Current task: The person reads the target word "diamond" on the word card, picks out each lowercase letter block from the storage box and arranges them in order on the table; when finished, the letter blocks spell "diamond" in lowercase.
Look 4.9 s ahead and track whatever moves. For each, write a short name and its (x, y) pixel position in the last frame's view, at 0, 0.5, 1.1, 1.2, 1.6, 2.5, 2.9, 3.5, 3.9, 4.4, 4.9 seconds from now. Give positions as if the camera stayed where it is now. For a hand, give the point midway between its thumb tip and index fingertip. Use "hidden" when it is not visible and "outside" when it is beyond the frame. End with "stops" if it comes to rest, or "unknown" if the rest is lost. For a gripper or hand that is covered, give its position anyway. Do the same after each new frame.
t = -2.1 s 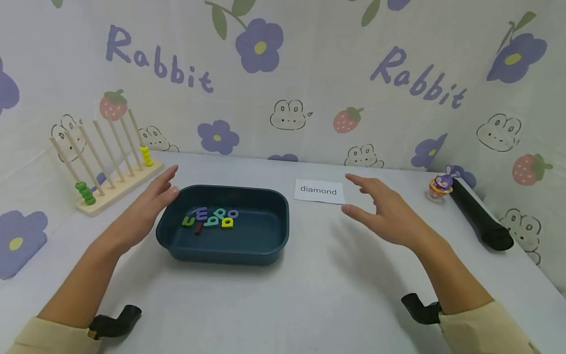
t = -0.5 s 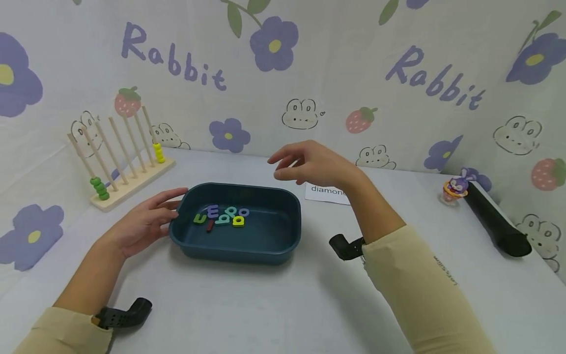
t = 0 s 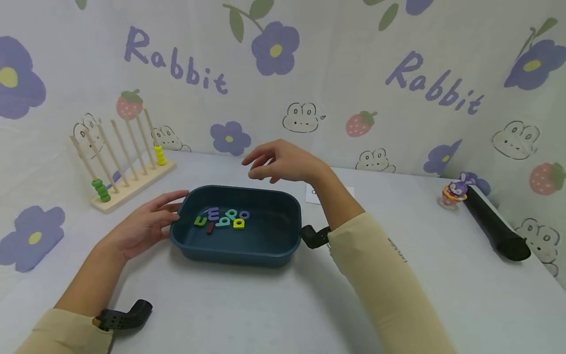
right hand: (255, 171) (247, 177) (238, 191) (238, 192) (237, 201) (241, 212) (244, 218) stops

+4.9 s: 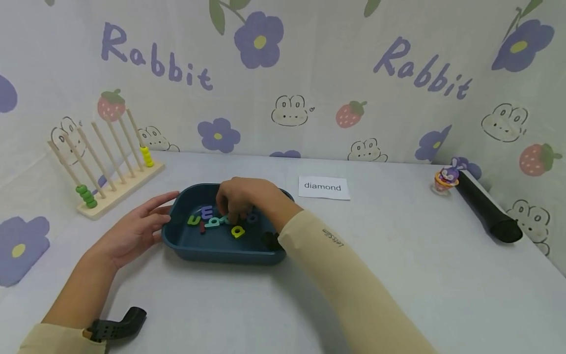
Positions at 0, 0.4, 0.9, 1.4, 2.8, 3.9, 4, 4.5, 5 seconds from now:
teal letter d block: (225, 219) (220, 212) (227, 193) (236, 189) (278, 182) (316, 207) (315, 210) (309, 221) (309, 223)
right hand: (238, 217) (234, 209) (237, 195) (245, 188) (282, 185) (318, 207) (318, 211) (313, 220) (312, 223)

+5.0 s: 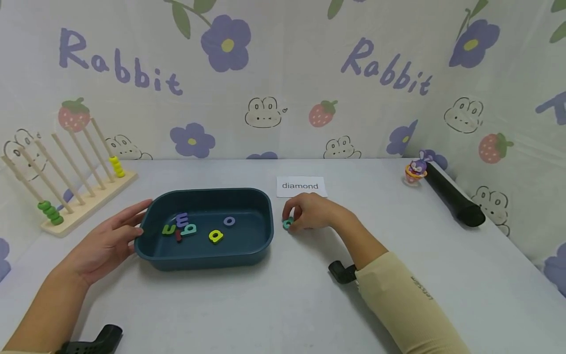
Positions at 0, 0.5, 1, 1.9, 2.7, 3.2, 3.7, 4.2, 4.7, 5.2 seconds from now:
right hand: (291, 223) (291, 222) (293, 217) (272, 191) (238, 187) (219, 191) (199, 200) (194, 210) (192, 223) (193, 228)

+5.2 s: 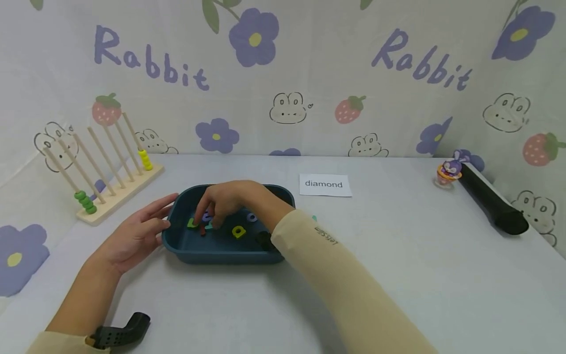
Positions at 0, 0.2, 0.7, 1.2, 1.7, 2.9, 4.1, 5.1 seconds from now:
dark red letter i block: (203, 230) (203, 230) (210, 233) (211, 232) (208, 222) (221, 186) (273, 178) (319, 198)
right hand: (217, 222) (218, 224) (227, 229) (227, 229) (223, 218) (231, 190) (277, 183) (319, 202)

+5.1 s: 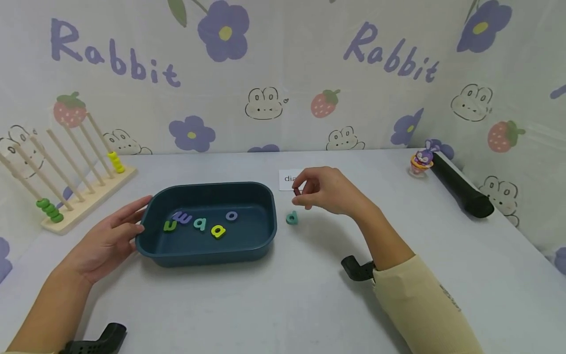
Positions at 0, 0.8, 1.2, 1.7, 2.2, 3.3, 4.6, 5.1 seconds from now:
dark red letter i block: (297, 192) (306, 206) (305, 211) (302, 216) (301, 217) (301, 216) (301, 216) hidden
right hand: (298, 196) (307, 207) (305, 212) (303, 216) (305, 215) (304, 199) (243, 185) (228, 192)

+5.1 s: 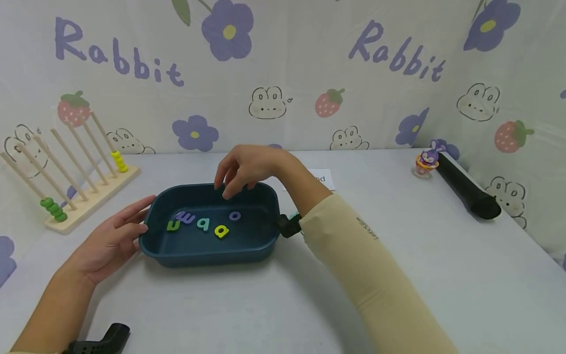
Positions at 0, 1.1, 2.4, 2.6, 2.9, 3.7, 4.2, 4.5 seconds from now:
yellow letter a block: (222, 231) (222, 231) (221, 232) (220, 231) (218, 230) (207, 224) (207, 205) (213, 196)
right hand: (232, 192) (221, 206) (233, 229) (232, 227) (231, 226) (222, 219) (218, 202) (223, 193)

